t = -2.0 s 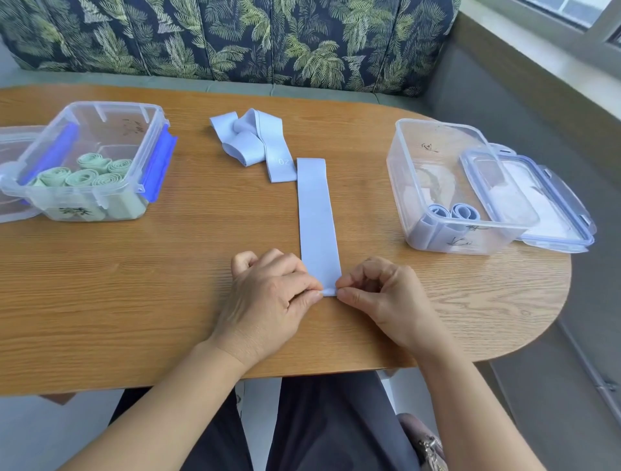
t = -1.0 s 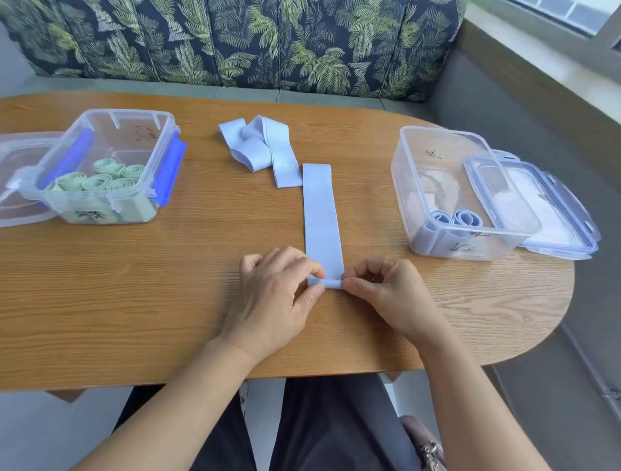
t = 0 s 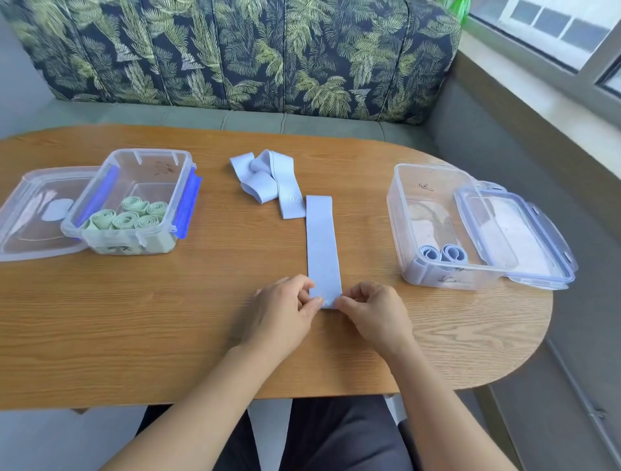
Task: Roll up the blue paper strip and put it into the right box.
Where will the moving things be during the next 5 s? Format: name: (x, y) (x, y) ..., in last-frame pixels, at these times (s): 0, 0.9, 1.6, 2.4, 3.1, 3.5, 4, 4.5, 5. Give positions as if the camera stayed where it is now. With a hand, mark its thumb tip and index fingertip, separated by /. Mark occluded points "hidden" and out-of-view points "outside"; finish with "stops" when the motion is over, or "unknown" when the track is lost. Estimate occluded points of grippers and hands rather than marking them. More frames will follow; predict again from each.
light blue strip: (322, 253) (322, 249) (324, 252) (326, 263) (326, 272) (320, 279) (315, 279) (316, 284) (322, 296)
left hand: (321, 294)/(316, 284) (315, 285)/(310, 287) (318, 290)/(314, 302) (337, 289)/(338, 284) (330, 286)/(331, 298) (323, 303)/(321, 284) (311, 291)/(315, 288) (312, 292)/(318, 299) (319, 304)/(320, 302)
right hand: (336, 299)/(344, 305) (338, 281)/(346, 299) (341, 281)/(345, 299) (345, 287)/(363, 300) (337, 299)/(333, 301) (332, 296)/(329, 308) (346, 289)/(326, 299) (333, 305)/(322, 308) (341, 297)/(330, 321)

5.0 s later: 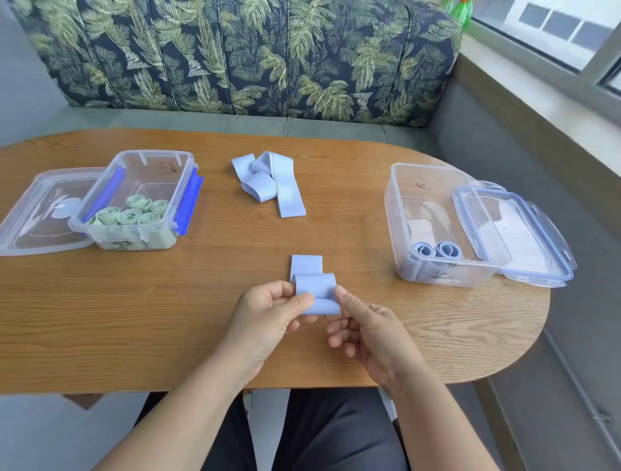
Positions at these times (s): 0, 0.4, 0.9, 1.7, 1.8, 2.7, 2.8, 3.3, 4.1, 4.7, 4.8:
left hand: (311, 297)/(312, 295) (309, 285)/(308, 302) (306, 288)/(310, 308) (298, 288)/(307, 279) (299, 285)/(293, 274) (310, 291)/(312, 302) (308, 288)/(310, 305) (313, 301)/(317, 303) (291, 283)/(316, 294) (305, 291)/(321, 294) (302, 298)/(320, 289)
right hand: (333, 290)/(322, 314) (326, 306)/(320, 301) (327, 307)/(322, 295) (323, 295)/(328, 296) (321, 294)/(318, 306) (335, 285)/(318, 306) (329, 288)/(314, 304) (318, 304)/(315, 308) (318, 307)/(317, 302) (319, 307)/(310, 292) (314, 309)/(307, 294)

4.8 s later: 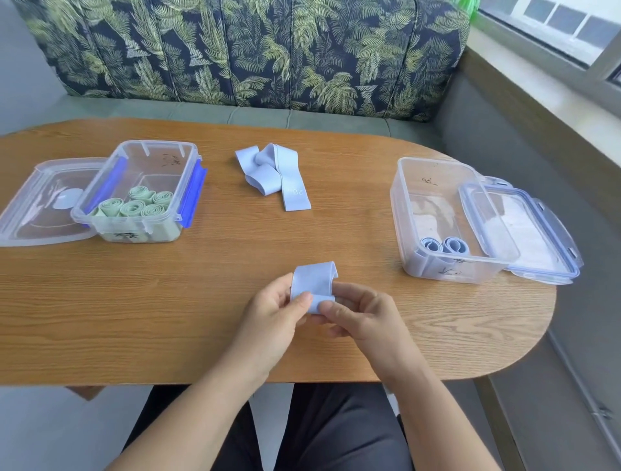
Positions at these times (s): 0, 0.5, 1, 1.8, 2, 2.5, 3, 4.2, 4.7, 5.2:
light blue strip: (314, 286) (309, 284) (314, 292) (317, 298) (321, 301) (332, 294) (330, 294) stops
left hand: (309, 292)/(327, 283) (310, 290)/(295, 264) (316, 285)/(290, 261) (318, 292)/(310, 278) (325, 322)/(316, 299) (331, 310)/(326, 288) (317, 286)/(327, 281) (336, 293)/(327, 286) (337, 300)/(330, 282) (327, 302)/(328, 281)
right hand: (321, 304)/(314, 288) (323, 288)/(321, 310) (320, 302)/(315, 300) (318, 307)/(319, 298) (325, 308)/(328, 300) (326, 302)/(326, 291) (320, 302)/(321, 286) (327, 310)/(329, 276) (336, 288)/(326, 285) (333, 286)/(325, 287)

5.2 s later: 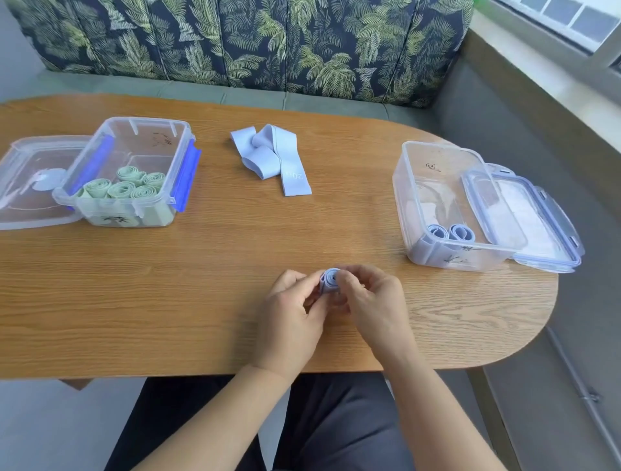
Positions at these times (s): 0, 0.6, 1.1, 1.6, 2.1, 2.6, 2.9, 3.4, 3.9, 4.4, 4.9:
light blue strip: (330, 281) (328, 277) (330, 276) (324, 269) (338, 265) (329, 257) (329, 255) (333, 266) (332, 266) (395, 257) (500, 229)
left hand: (331, 290)/(332, 269) (327, 292)/(324, 261) (323, 289)/(330, 257) (325, 280)/(329, 250) (313, 274)/(332, 236) (325, 262)/(335, 243) (324, 262)/(337, 242) (319, 265)/(331, 246) (336, 262)/(346, 245) (398, 250)/(392, 231) (501, 224)/(497, 206)
right hand: (338, 274)/(329, 275) (320, 285)/(329, 278) (320, 289)/(327, 271) (331, 286)/(330, 256) (348, 263)/(355, 269) (339, 257)/(354, 243) (333, 259)/(333, 251) (343, 261)/(341, 263) (331, 270)/(341, 271) (410, 255)/(421, 245) (520, 231)/(511, 219)

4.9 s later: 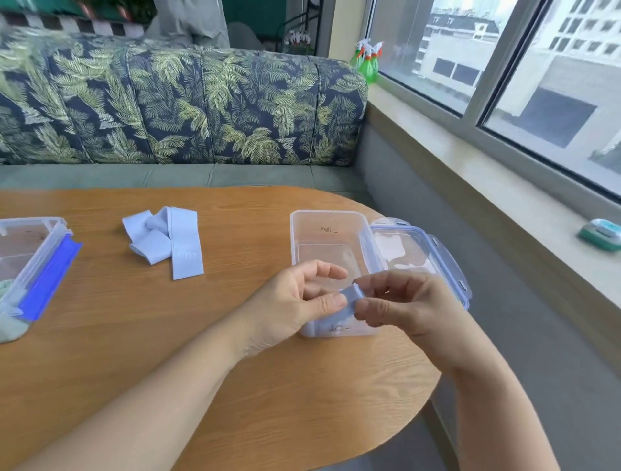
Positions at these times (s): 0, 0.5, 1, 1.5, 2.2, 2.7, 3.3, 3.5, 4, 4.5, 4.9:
light blue strip: (344, 303) (382, 286) (381, 291) (353, 307) (349, 308) (353, 308) (358, 307) (358, 308) (359, 307) stops
left hand: (345, 298)/(347, 277) (353, 293)/(346, 291) (325, 295)/(352, 311) (318, 302)/(344, 291) (338, 315)/(355, 283) (345, 305)/(351, 269) (354, 302)/(355, 271) (351, 305)/(354, 272) (362, 305)/(356, 272) (351, 276)/(357, 261) (317, 247)/(328, 240)
right hand: (355, 306)/(350, 293) (389, 283)/(386, 276) (390, 288)/(379, 283) (359, 310)/(352, 303) (351, 309)/(339, 304) (356, 302)/(357, 301) (359, 301)/(354, 296) (360, 304)/(354, 294) (359, 301)/(357, 296) (373, 289)/(361, 290) (382, 274)/(366, 278)

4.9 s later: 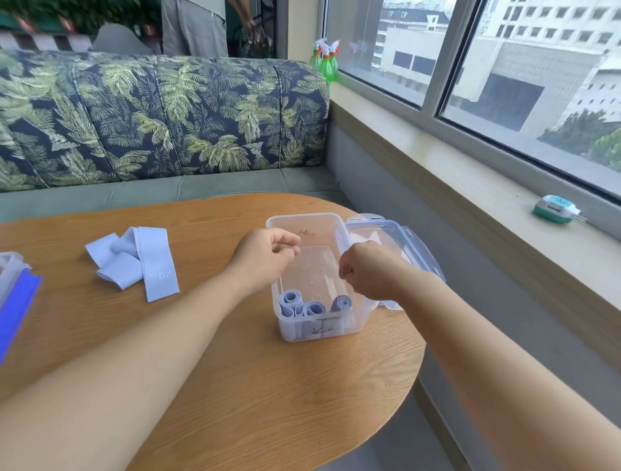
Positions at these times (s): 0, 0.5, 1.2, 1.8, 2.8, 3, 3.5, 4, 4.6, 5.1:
light blue strip: (156, 262) (156, 262) (142, 262) (145, 275) (163, 330) (163, 330) (163, 330) (161, 335) stops
left hand: (289, 253)/(300, 245) (175, 327)/(185, 304) (118, 379)/(126, 323) (121, 366)/(127, 324) (139, 330)/(145, 314) (151, 328)/(156, 315) (134, 369)/(140, 363) (171, 417)/(170, 408) (171, 408)/(170, 416) (167, 402)/(166, 410)
right hand: (356, 272)/(341, 277) (290, 250)/(277, 256) (162, 294)/(161, 295) (175, 300)/(164, 302) (192, 344)/(194, 329) (189, 337)/(201, 311) (195, 378)/(188, 377) (176, 420)/(166, 413) (193, 402)/(187, 403) (189, 401)/(203, 401)

